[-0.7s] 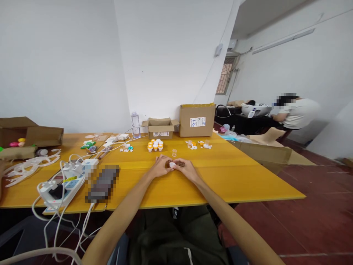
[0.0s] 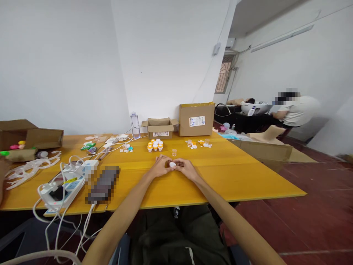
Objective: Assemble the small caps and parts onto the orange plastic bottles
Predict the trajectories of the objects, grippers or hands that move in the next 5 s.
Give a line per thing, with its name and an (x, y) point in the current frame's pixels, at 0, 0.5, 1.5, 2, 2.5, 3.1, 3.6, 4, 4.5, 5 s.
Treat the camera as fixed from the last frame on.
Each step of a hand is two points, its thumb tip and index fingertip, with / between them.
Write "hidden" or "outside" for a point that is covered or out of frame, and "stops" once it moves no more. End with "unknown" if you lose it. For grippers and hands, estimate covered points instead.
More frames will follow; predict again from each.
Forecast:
right hand: (170, 168)/(170, 164) (170, 168)/(170, 165) (171, 167)/(171, 165) (170, 167)/(170, 165) (170, 166)/(170, 164) (170, 165)/(169, 165) (170, 165)/(170, 165) (170, 165)/(170, 165) (174, 160)/(173, 162) (174, 160)/(172, 163)

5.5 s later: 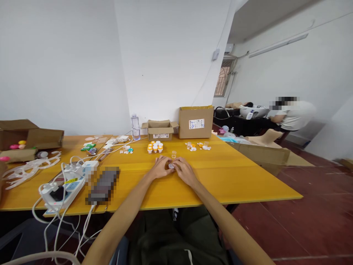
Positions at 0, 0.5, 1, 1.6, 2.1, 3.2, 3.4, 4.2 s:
left hand: (173, 171)/(173, 164) (172, 168)/(172, 166) (172, 169)/(173, 165) (160, 160)/(161, 157) (161, 162)/(161, 162) (155, 151)/(155, 153) (156, 152)/(155, 153) (153, 146)/(152, 155)
right hand: (173, 165)/(169, 168) (174, 163)/(171, 166) (174, 164)/(170, 167) (169, 169)/(169, 166) (172, 167)/(170, 164) (159, 163)/(158, 165) (160, 163)/(158, 165) (159, 166)/(156, 167)

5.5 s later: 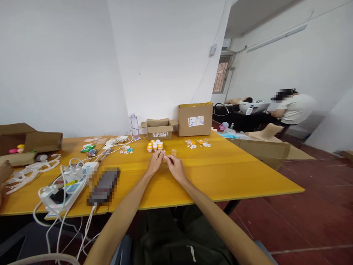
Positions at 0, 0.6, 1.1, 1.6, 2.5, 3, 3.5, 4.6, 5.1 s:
left hand: (166, 150)/(162, 159) (164, 148)/(164, 153) (166, 150)/(165, 156) (168, 152)/(167, 155) (167, 150)/(162, 158) (168, 153)/(166, 157) (168, 154)/(166, 157) (169, 156)/(169, 155) (168, 154)/(166, 155)

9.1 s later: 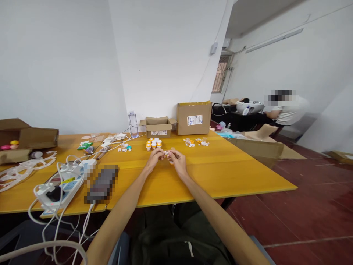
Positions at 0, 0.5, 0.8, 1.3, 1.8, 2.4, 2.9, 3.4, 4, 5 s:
left hand: (166, 152)/(164, 155) (168, 154)/(165, 157) (170, 155)/(166, 157) (170, 155)/(166, 157) (169, 155)/(166, 158) (168, 156)/(165, 158) (168, 156)/(166, 158) (172, 157)/(166, 157) (170, 157)/(166, 158) (168, 155)/(165, 157)

